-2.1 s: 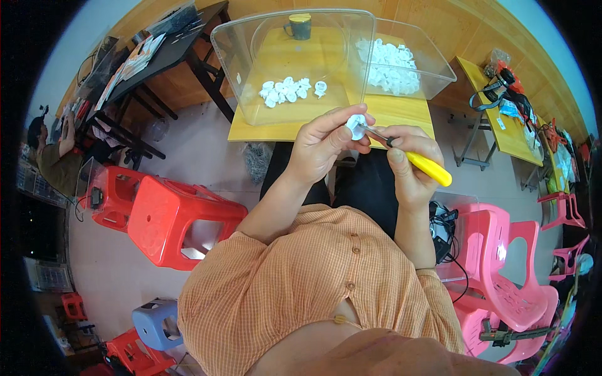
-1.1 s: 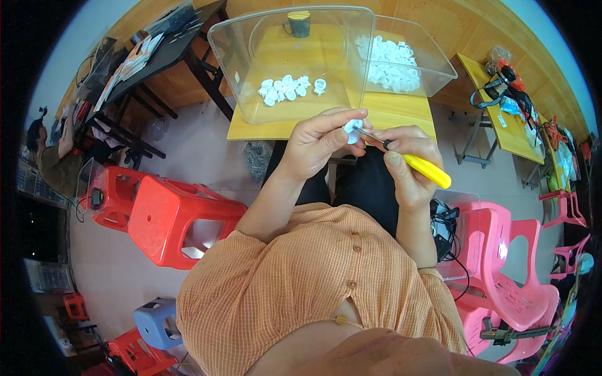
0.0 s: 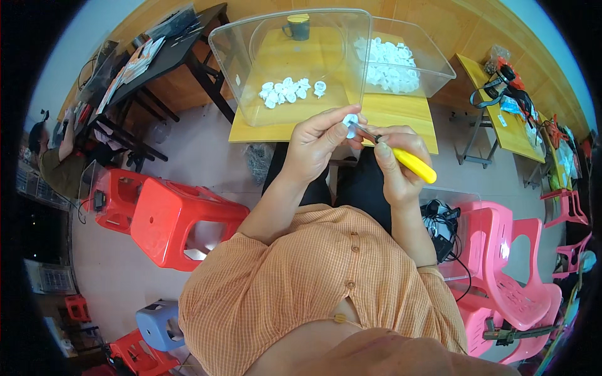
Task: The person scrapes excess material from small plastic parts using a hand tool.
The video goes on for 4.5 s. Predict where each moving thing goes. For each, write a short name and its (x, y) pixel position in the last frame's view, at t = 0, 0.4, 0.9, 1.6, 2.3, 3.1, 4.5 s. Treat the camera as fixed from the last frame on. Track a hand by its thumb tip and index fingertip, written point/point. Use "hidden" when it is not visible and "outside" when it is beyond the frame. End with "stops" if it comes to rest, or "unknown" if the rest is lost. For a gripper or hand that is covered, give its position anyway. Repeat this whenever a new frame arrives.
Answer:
yellow-handled scraping knife: (399, 154) (402, 145) (418, 135) (405, 137) (519, 165) (488, 156) (396, 144)
small round white plastic part: (350, 125) (351, 124) (343, 114) (346, 116) hidden hidden hidden
left hand: (343, 128)/(356, 109) (343, 126)/(355, 107) (332, 115)/(345, 97) (336, 115)/(345, 100) (415, 65)/(407, 50) (324, 100)/(320, 93) (342, 126)/(346, 97)
right hand: (378, 146)/(384, 142) (383, 142)/(386, 138) (411, 130)/(409, 123) (391, 132)/(390, 126) (521, 163)/(521, 154) (486, 145)/(487, 138) (376, 143)/(383, 131)

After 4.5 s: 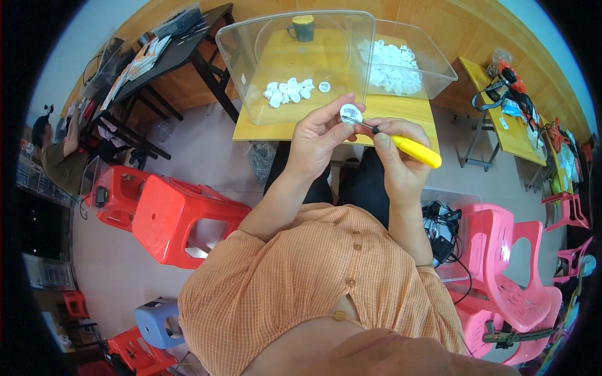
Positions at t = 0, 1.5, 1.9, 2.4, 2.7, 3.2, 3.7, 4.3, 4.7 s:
yellow-handled scraping knife: (398, 141) (401, 143) (400, 143) (404, 143) (407, 145) (411, 143) (414, 147) (428, 146) (280, 295)
small round white plastic part: (351, 115) (349, 117) (350, 118) (351, 118) (354, 122) (355, 122) (355, 124) (353, 128) (333, 109)
left hand: (345, 123)/(349, 96) (333, 115)/(354, 103) (333, 114)/(355, 103) (335, 115)/(355, 104) (341, 122)/(357, 107) (338, 119)/(360, 108) (338, 121)/(362, 109) (338, 127)/(358, 110) (324, 109)/(336, 95)
right hand: (378, 140)/(385, 128) (379, 141)/(390, 130) (379, 140)/(388, 131) (384, 139)/(391, 131) (385, 142)/(392, 134) (389, 140)/(398, 133) (392, 144)/(401, 137) (415, 142)/(417, 136) (301, 297)/(311, 256)

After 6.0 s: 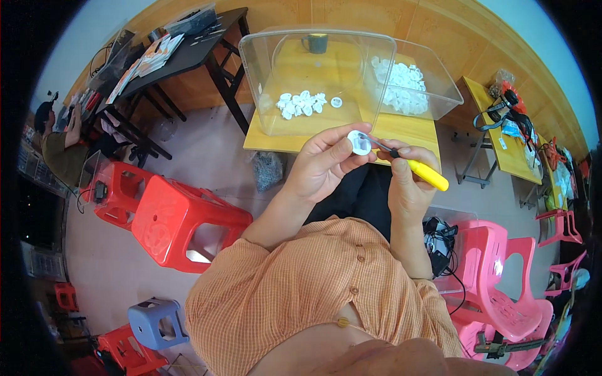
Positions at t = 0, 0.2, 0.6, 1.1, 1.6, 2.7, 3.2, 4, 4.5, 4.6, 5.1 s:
yellow-handled scraping knife: (411, 164) (414, 164) (408, 169) (418, 189) (413, 190) (412, 186) (414, 178) (409, 177) stops
small round white plastic part: (359, 143) (363, 141) (363, 141) (367, 150) (370, 154) (367, 156) (365, 156) stops
left hand: (344, 141)/(363, 126) (349, 141)/(366, 125) (352, 144)/(366, 122) (356, 156)/(371, 129) (362, 160)/(377, 135) (358, 151)/(379, 145) (351, 145)/(378, 147) (350, 137)/(378, 144) stops
right hand: (395, 164)/(402, 153) (400, 163)/(405, 154) (395, 168)/(400, 160) (403, 186)/(410, 178) (395, 185)/(404, 179) (395, 182)/(402, 173) (402, 172)/(403, 166) (394, 170)/(398, 165) (396, 170)/(398, 166) (395, 170)/(397, 167) (391, 174)/(395, 168)

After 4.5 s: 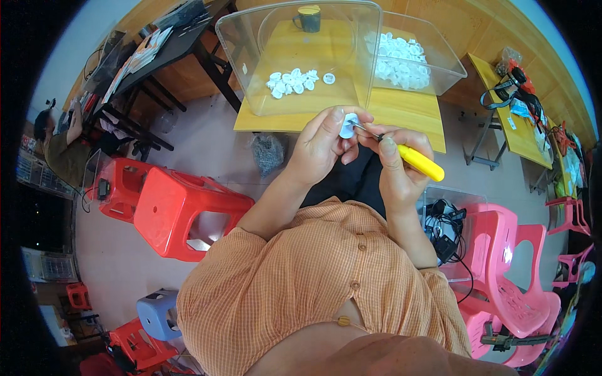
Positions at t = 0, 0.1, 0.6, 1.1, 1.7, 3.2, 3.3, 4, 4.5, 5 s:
yellow-handled scraping knife: (402, 150) (400, 150) (398, 154) (420, 143) (411, 151) (410, 155) stops
left hand: (332, 109)/(365, 118) (331, 108)/(364, 117) (329, 109)/(363, 118) (327, 106)/(362, 104) (337, 115)/(355, 95) (334, 115)/(356, 101) stops
right hand: (386, 142)/(388, 138) (385, 143)/(388, 139) (381, 147)/(385, 140) (411, 135)/(410, 128) (393, 145)/(398, 137) (389, 150)/(396, 142) stops

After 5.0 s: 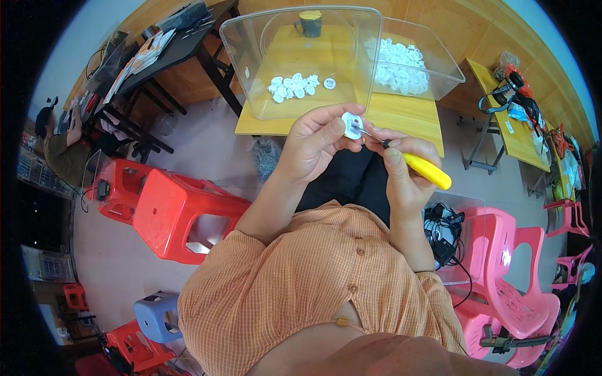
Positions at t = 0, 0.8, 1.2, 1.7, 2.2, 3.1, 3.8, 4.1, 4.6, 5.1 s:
yellow-handled scraping knife: (408, 159) (410, 156) (410, 156) (413, 153) (418, 150) (408, 139) (402, 145) stops
left hand: (337, 121)/(358, 108) (339, 122)/(358, 110) (337, 124)/(358, 111) (343, 127)/(359, 111) (336, 120)/(358, 110) (333, 107)/(363, 115) (332, 106)/(361, 113) stops
right hand: (388, 154)/(393, 146) (392, 151)/(395, 142) (392, 151)/(396, 142) (399, 146)/(400, 137) (404, 143)/(403, 136) (396, 132)/(395, 128) (387, 139)/(390, 133) (387, 139)/(391, 133) (390, 141)/(393, 135) (393, 139)/(394, 134)

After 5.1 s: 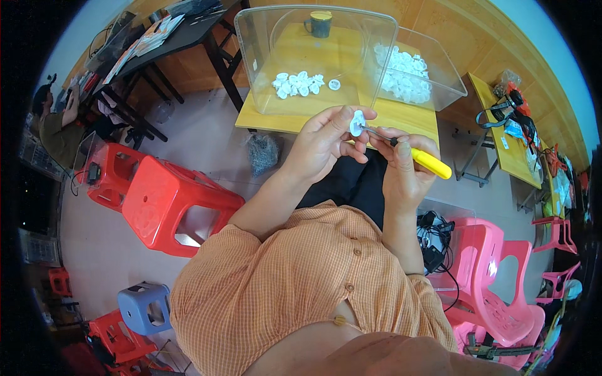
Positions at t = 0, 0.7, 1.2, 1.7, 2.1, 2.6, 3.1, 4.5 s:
yellow-handled scraping knife: (414, 153) (409, 154) (413, 151) (414, 151) (423, 149) (418, 159) (419, 160) (429, 167)
small round white plastic part: (357, 123) (357, 124) (357, 123) (362, 123) (371, 125) (374, 124) (373, 124) (381, 128)
left hand: (341, 106)/(370, 115) (341, 109)/(369, 115) (340, 107)/(369, 114) (345, 107)/(373, 115) (355, 113)/(377, 113) (360, 122)/(373, 109) (358, 123)/(373, 106) (366, 126)/(383, 111)
right hand: (401, 146)/(402, 140) (398, 146)/(399, 141) (402, 142)/(403, 137) (403, 143)/(404, 138) (410, 143)/(412, 137) (400, 149)/(407, 145) (399, 152)/(407, 147) (412, 158)/(418, 152)

